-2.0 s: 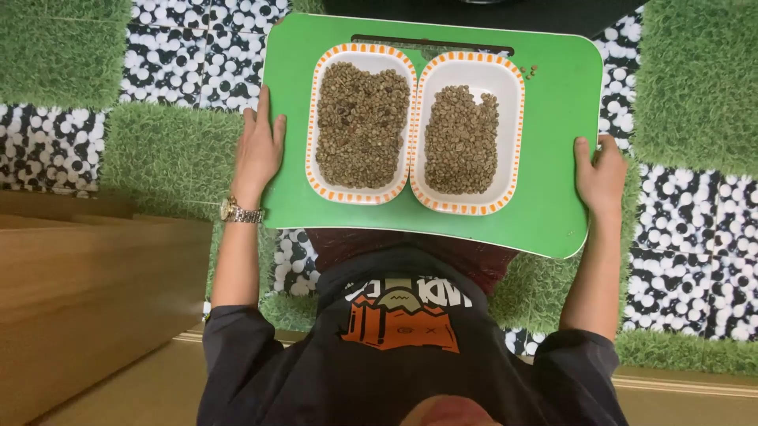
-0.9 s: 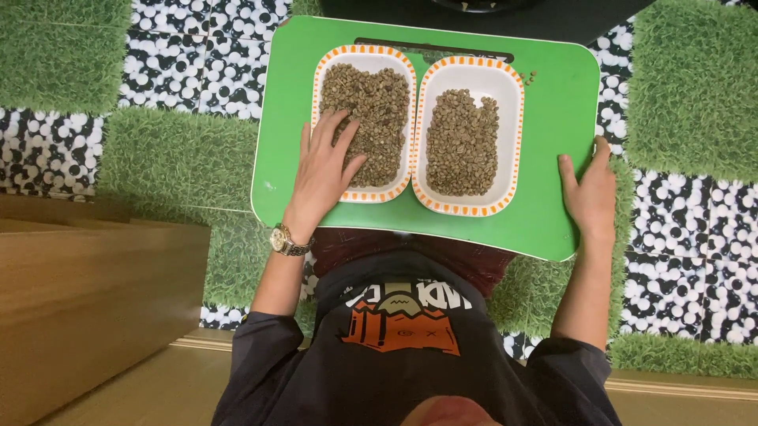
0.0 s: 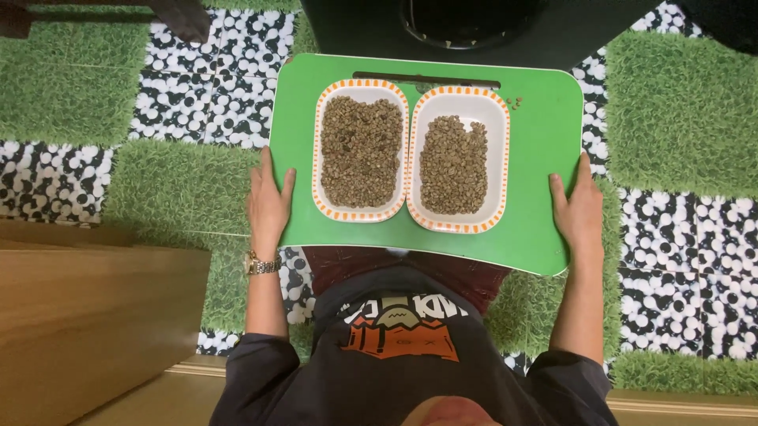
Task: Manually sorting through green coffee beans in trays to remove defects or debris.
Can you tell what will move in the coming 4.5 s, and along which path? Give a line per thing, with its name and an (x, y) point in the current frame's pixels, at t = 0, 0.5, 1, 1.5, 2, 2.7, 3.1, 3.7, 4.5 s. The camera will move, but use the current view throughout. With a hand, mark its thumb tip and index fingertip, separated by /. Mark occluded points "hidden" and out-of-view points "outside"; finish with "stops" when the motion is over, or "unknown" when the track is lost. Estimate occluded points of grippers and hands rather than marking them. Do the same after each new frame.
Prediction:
green lap table: (426, 160) (416, 155) (418, 154) (419, 158) (418, 160) (429, 137) (410, 115) (401, 134) (406, 135)
left hand: (294, 169)/(268, 148) (286, 168)/(259, 149) (285, 169)/(258, 149) (286, 171)/(262, 150) (285, 170)/(262, 151) (285, 166)/(261, 150) (286, 144)/(263, 125) (289, 176)/(258, 152) (289, 169)/(260, 146)
right hand: (554, 174)/(584, 155) (549, 174)/(577, 157) (550, 172)/(579, 155) (552, 175)/(582, 158) (552, 177)/(582, 159) (544, 178)/(577, 144) (534, 163)/(565, 134) (542, 170)/(570, 140) (543, 185)/(573, 155)

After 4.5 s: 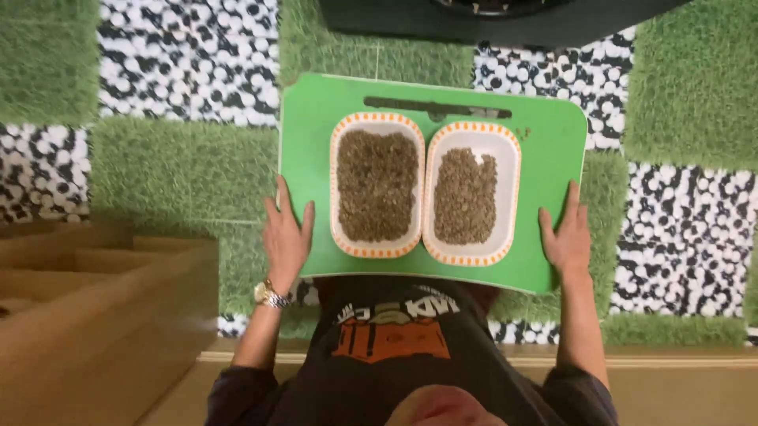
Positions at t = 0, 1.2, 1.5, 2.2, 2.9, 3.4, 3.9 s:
green lap table: (429, 182) (438, 196) stops
left hand: (312, 203)/(280, 177) (312, 195)/(279, 171) (311, 195)/(278, 171) (378, 182)/(370, 172) (380, 187)/(376, 186) (382, 189)/(378, 185) (422, 237)/(426, 233)
right hand: (542, 212)/(574, 185) (540, 199)/(574, 174) (545, 199)/(575, 178) (524, 209)/(543, 186) (447, 230)/(451, 218) (442, 231)/(444, 219) (427, 238)/(427, 232)

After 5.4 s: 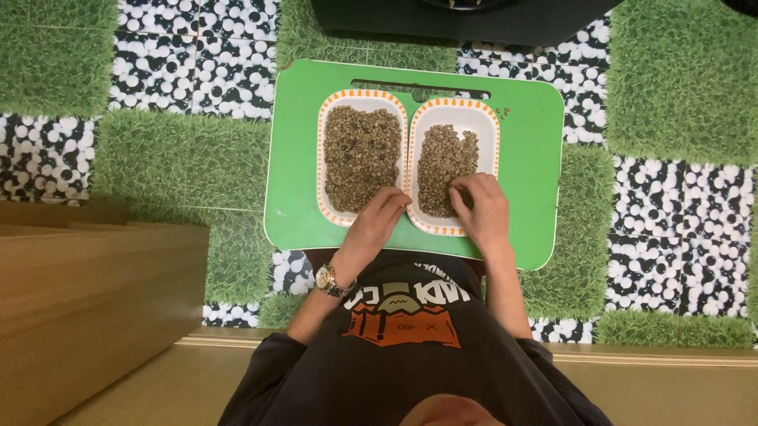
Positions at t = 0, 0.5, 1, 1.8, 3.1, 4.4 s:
left hand: (404, 208)/(410, 201) (407, 207)/(417, 198) (406, 207)/(421, 191) (416, 208)/(434, 188) (362, 162)/(356, 155) (363, 162)/(364, 160)
right hand: (453, 190)/(454, 185) (446, 191)/(449, 185) (404, 212)/(417, 211) (414, 207)/(418, 211) (448, 178)/(453, 178) (428, 185)/(431, 185)

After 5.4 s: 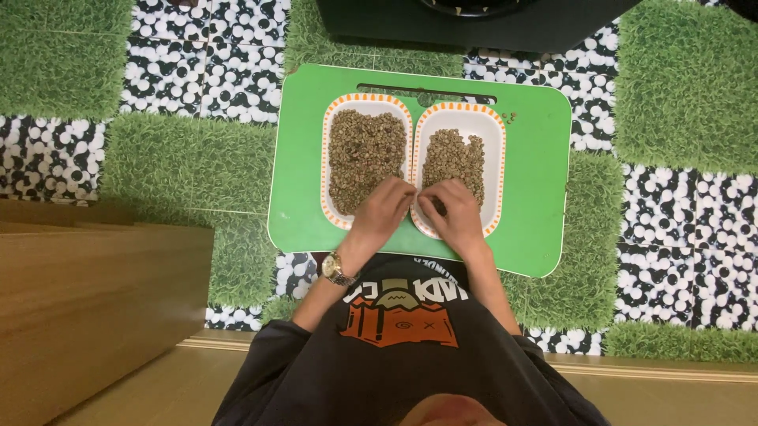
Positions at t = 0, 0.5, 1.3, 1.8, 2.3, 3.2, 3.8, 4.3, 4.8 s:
left hand: (408, 194)/(413, 191) (415, 198)/(420, 200) (418, 200)/(418, 204) (418, 201)/(421, 200) stops

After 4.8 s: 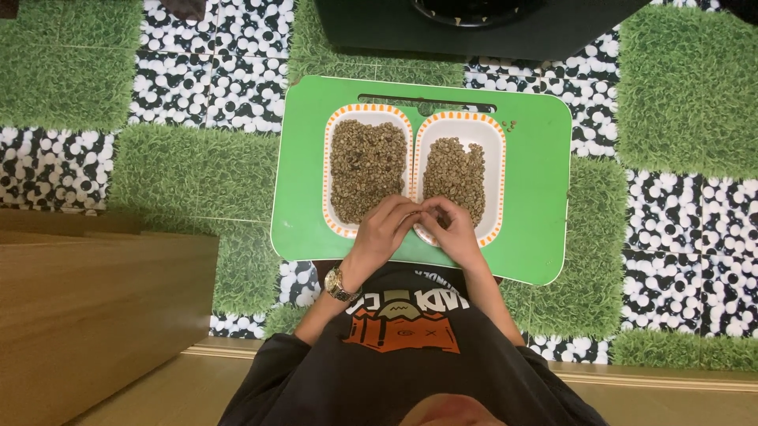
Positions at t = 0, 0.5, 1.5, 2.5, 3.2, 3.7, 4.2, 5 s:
left hand: (419, 212)/(423, 208) (417, 214)/(421, 210) (417, 215)/(418, 212) (412, 213)/(416, 211) (408, 211)/(411, 210) (411, 215)/(415, 214) (397, 192)/(392, 182) (386, 186)/(384, 181)
right hand: (420, 215)/(418, 210) (423, 215)/(419, 211) (420, 215)/(417, 213) (425, 212)/(425, 208) (456, 200)/(454, 193) (416, 214)/(413, 215) (429, 213)/(431, 211) (441, 206)/(446, 205)

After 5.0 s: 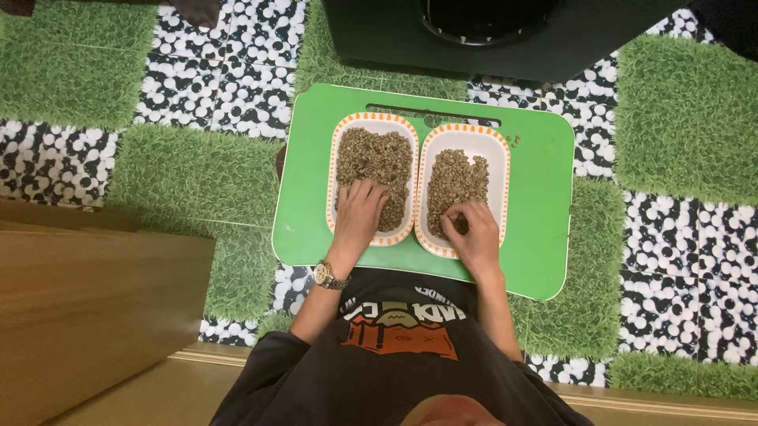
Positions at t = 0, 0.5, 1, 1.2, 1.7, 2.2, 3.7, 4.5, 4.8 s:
left hand: (390, 194)/(388, 189) (388, 194)/(388, 193) (393, 199)/(395, 197) (417, 211)/(418, 207) (453, 212)/(449, 209) (453, 209)/(445, 210) (399, 186)/(390, 175) (388, 185)/(391, 183) (387, 186)/(392, 181)
right hand: (443, 216)/(448, 215) (445, 214)/(449, 212) (445, 215)/(447, 213) (441, 215)/(446, 214) (443, 218)/(450, 212) (444, 217)/(453, 209) (441, 215)/(454, 195) stops

